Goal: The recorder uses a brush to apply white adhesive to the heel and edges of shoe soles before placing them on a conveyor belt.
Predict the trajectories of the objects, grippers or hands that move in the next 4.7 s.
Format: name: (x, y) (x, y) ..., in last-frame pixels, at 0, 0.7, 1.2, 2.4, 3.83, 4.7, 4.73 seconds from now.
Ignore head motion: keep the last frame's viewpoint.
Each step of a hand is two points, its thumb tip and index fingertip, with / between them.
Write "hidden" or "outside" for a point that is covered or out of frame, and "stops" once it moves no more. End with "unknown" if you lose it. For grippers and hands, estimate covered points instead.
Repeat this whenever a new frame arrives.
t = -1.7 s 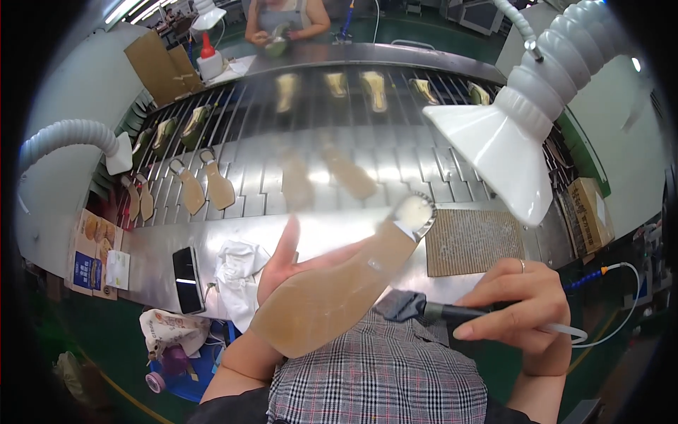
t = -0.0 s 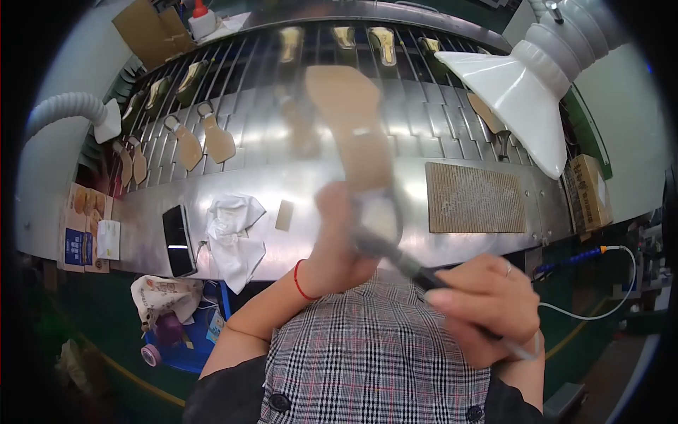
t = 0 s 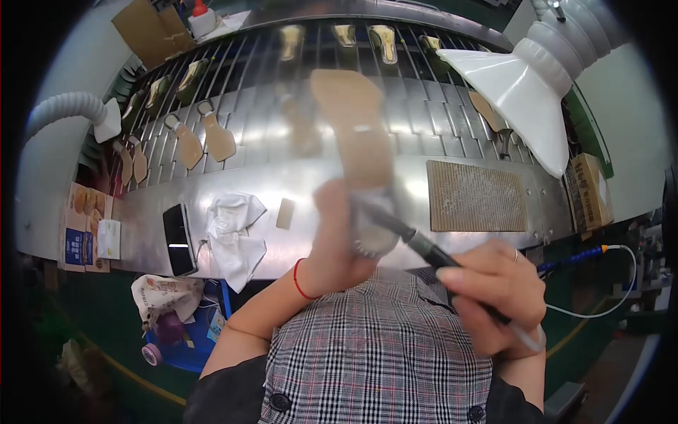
black glue brush with feed tube: (420, 245) (405, 264) (444, 250) (498, 209) (368, 306) (385, 308) (383, 334)
tan high-heeled shoe sole: (360, 151) (373, 202) (368, 198) (442, 109) (464, 107) stops
tan high-heeled shoe sole: (362, 114) (362, 114) (362, 114) hidden (345, 166) (334, 194) (334, 195)
left hand: (389, 235)/(375, 198) (355, 235)/(345, 205) (340, 236)/(341, 221) (421, 135)/(402, 120) (318, 154)/(346, 119) (312, 139)/(370, 132) (314, 138)/(373, 134)
right hand: (448, 294)/(442, 270) (444, 310)/(424, 294) (463, 299)/(453, 291) (519, 212)/(512, 209) (411, 319)/(399, 303) (425, 324)/(408, 315) (428, 326)/(412, 318)

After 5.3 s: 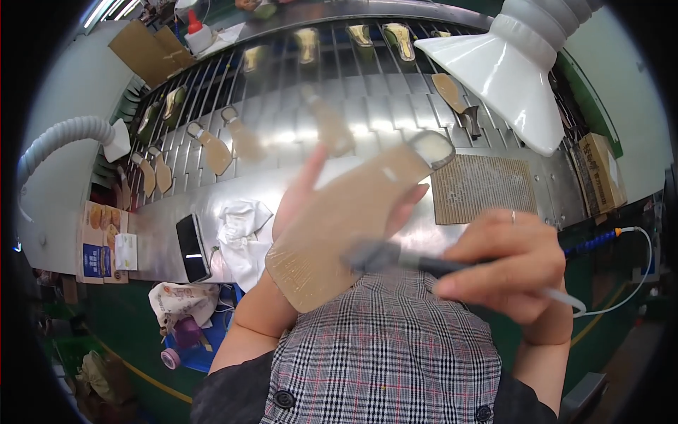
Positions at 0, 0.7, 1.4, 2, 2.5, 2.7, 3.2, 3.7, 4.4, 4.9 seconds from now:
black glue brush with feed tube: (415, 262) (446, 235) (468, 224) (400, 258) (408, 296) (424, 283) (459, 235) (492, 219) (501, 203) (448, 189)
tan high-heeled shoe sole: (350, 217) (348, 231) (331, 218) (364, 136) (385, 199) (382, 205) (375, 198) (387, 168) hidden hidden
tan high-heeled shoe sole: (329, 124) (329, 124) (329, 124) (329, 124) (329, 124) (329, 124) (329, 124) hidden hidden (327, 147)
left hand: (317, 150)/(400, 163) (285, 164)/(383, 184) (289, 187)/(370, 200) (378, 233)/(378, 198) (376, 245)/(365, 207) (365, 256)/(356, 207) (350, 248)/(336, 207) (364, 204)/(355, 174) (330, 117)/(317, 110) (307, 121)/(333, 105)
right hand: (463, 312)/(445, 300) (488, 302)/(472, 281) (509, 255)/(497, 240) (438, 294)/(422, 272) (454, 318)/(431, 303) (463, 312)/(442, 300) (484, 285)/(478, 267) (529, 229)/(512, 218) (522, 216)/(513, 203) (484, 196)/(463, 187)

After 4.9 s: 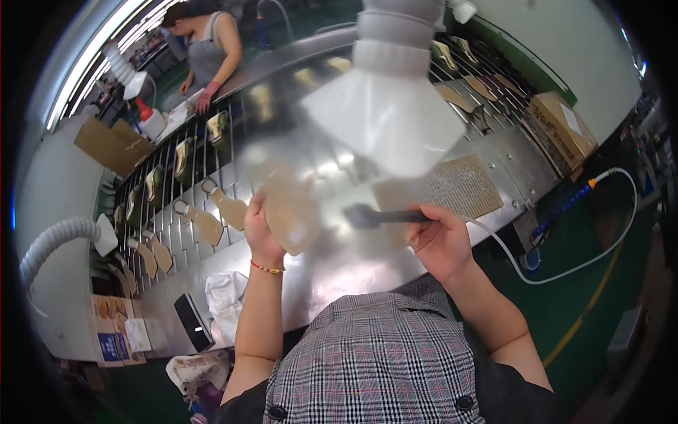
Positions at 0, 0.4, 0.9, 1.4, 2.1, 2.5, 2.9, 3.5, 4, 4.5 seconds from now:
black glue brush with feed tube: (394, 216) (299, 282) (299, 326) (300, 349) (331, 332) (345, 318) (366, 285) (339, 271) (311, 313) (329, 319)
tan high-heeled shoe sole: (286, 207) (269, 226) (262, 242) (271, 253) (279, 266) (279, 280) (280, 286) (267, 230) (282, 214) (305, 252)
left hand: (261, 190)/(279, 168) (248, 226)/(267, 191) (232, 235)/(251, 201) (234, 227)/(275, 200) (230, 226)/(286, 205) (222, 237)/(289, 223) (209, 252)/(290, 245) (306, 290)/(297, 247) (324, 273)/(302, 242) (315, 289)/(303, 264)
right hand: (430, 210)/(408, 209) (322, 299)/(294, 283) (332, 334)/(301, 321) (335, 337)/(302, 329) (374, 322)/(344, 318) (387, 327)/(368, 315) (412, 311)/(390, 292) (380, 297)/(359, 281) (358, 327)/(325, 319) (370, 342)/(341, 334)

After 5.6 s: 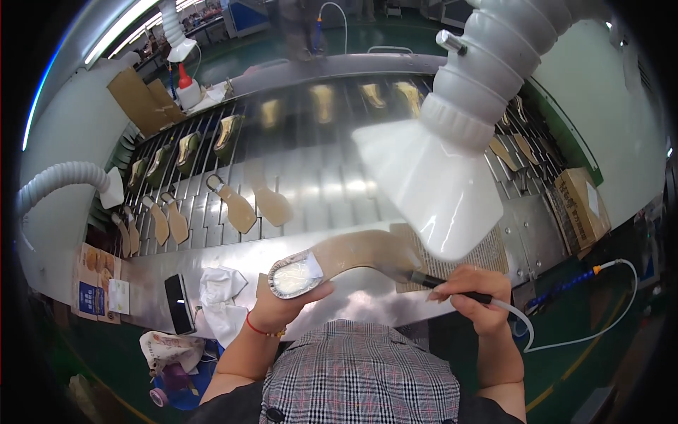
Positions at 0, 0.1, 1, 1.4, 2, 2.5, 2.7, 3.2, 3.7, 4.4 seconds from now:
black glue brush with feed tube: (426, 280) (443, 282) (469, 247) (472, 251) stops
tan high-heeled shoe sole: (344, 254) (344, 240) (312, 186) stops
left hand: (332, 289)/(329, 255) (343, 268)/(340, 244) (357, 267)/(347, 241) (358, 269)/(351, 246) (359, 269)/(354, 246) (359, 268)/(355, 246) (358, 267)/(354, 245) (356, 270)/(351, 246) (364, 276)/(354, 279) (358, 304)/(346, 308)
right hand: (458, 307)/(445, 294) (475, 292)/(460, 283) (445, 268)/(455, 254) (451, 268)/(461, 255) stops

